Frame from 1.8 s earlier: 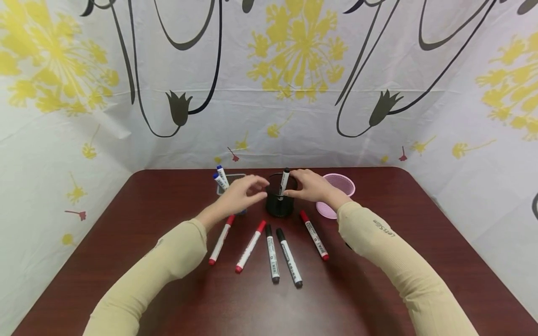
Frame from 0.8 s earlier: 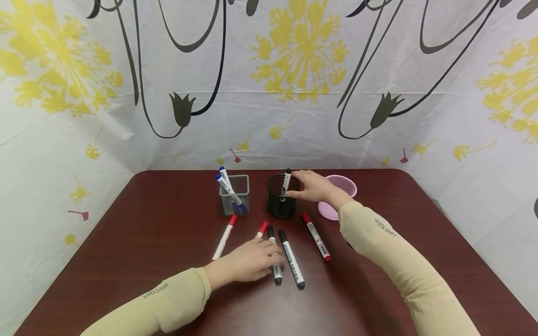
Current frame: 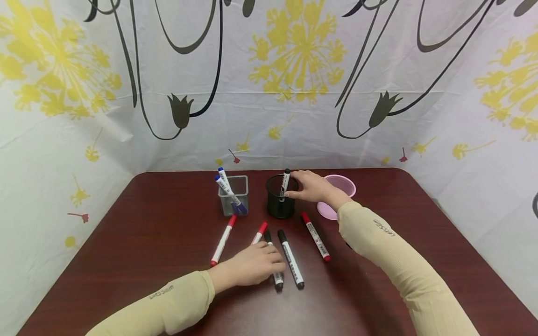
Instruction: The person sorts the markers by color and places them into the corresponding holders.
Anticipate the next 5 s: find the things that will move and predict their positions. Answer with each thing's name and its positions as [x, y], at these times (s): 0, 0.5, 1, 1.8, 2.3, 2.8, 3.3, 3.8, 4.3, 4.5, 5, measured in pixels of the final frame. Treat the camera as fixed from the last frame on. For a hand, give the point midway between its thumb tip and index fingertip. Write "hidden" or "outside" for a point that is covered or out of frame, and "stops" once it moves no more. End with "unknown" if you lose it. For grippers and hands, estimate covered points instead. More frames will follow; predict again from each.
white marker with black cap: [274, 259] [281, 268] [276, 255] [267, 222] [264, 202] [268, 191] [271, 176] [274, 166] [277, 160] stops
left hand: [283, 270] [288, 267] [288, 258] [274, 214] [271, 194] [275, 180] [278, 163] [281, 154] [285, 147] stops

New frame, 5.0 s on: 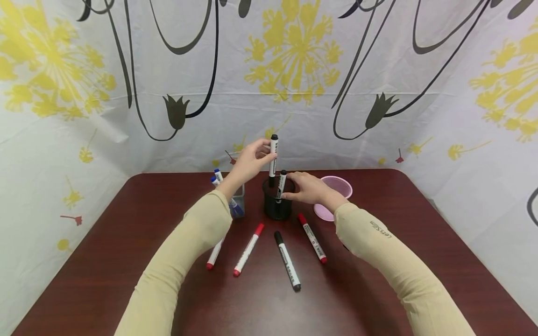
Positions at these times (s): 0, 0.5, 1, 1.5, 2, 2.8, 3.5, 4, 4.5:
white marker with black cap: [273, 161] [274, 169] [277, 187] stops
white marker with black cap: [288, 260] [288, 260] [288, 260] [288, 260] [288, 260] [287, 269] [296, 285] [294, 285] [290, 276]
left hand: [281, 149] [283, 157] [277, 162] [283, 202] [295, 264] [297, 281] [305, 289] [307, 290] [306, 278]

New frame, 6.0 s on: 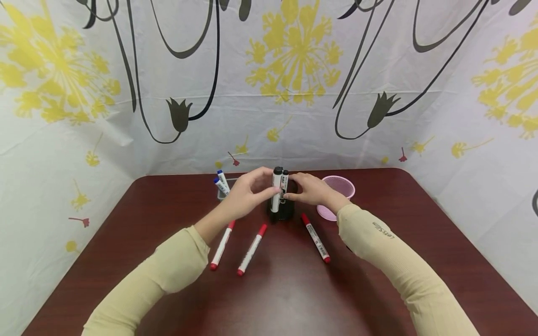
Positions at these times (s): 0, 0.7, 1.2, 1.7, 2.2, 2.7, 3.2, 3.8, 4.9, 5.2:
white marker with black cap: [276, 195] [275, 169] [275, 163] [276, 164] [276, 172] [276, 195] stops
left hand: [284, 184] [282, 154] [283, 149] [283, 151] [283, 158] [273, 160] [263, 184] [263, 220] [239, 243] [228, 245]
right hand: [290, 187] [290, 187] [290, 186] [290, 186] [290, 186] [290, 188] [290, 188] [314, 184] [351, 191] [351, 192]

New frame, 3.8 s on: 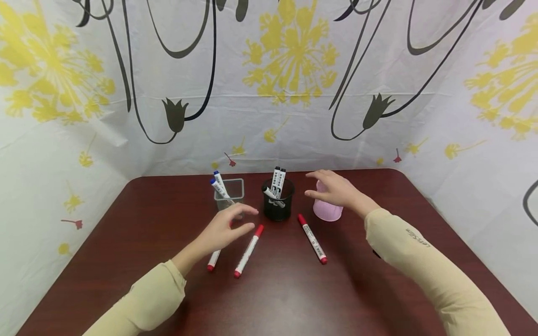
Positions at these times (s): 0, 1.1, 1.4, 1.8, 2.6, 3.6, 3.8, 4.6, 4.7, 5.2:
white marker with red cap: [217, 253] [217, 253] [221, 247] [222, 248] [226, 251] [234, 243] [240, 242] [280, 233] [284, 229] [297, 209]
left hand: [261, 220] [236, 244] [225, 246] [225, 254] [230, 261] [244, 243] [249, 241] [289, 230] [294, 227] [308, 203]
right hand: [311, 185] [347, 191] stops

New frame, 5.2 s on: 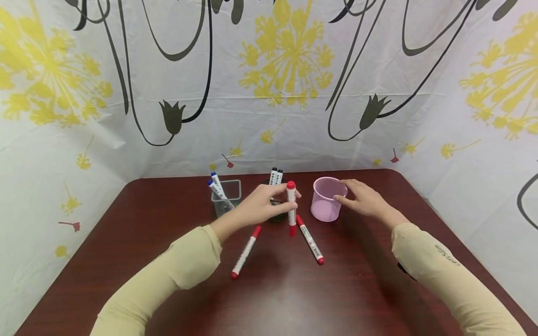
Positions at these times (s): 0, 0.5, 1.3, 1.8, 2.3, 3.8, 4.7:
white marker with red cap: [292, 209] [304, 199] [314, 191] [320, 177] [324, 168] [326, 197] [326, 197]
left hand: [303, 203] [315, 192] [325, 183] [331, 170] [336, 161] [340, 161] [283, 225]

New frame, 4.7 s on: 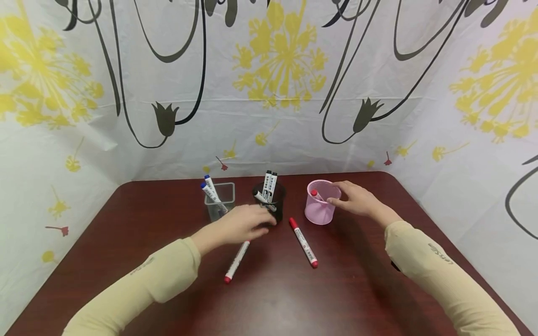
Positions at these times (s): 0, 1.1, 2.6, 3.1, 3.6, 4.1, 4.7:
white marker with red cap: [240, 256] [241, 257] [269, 280] [288, 268] [300, 237] [304, 208] [317, 180]
left hand: [277, 227] [248, 259] [276, 281] [296, 267] [308, 234] [313, 204] [325, 174]

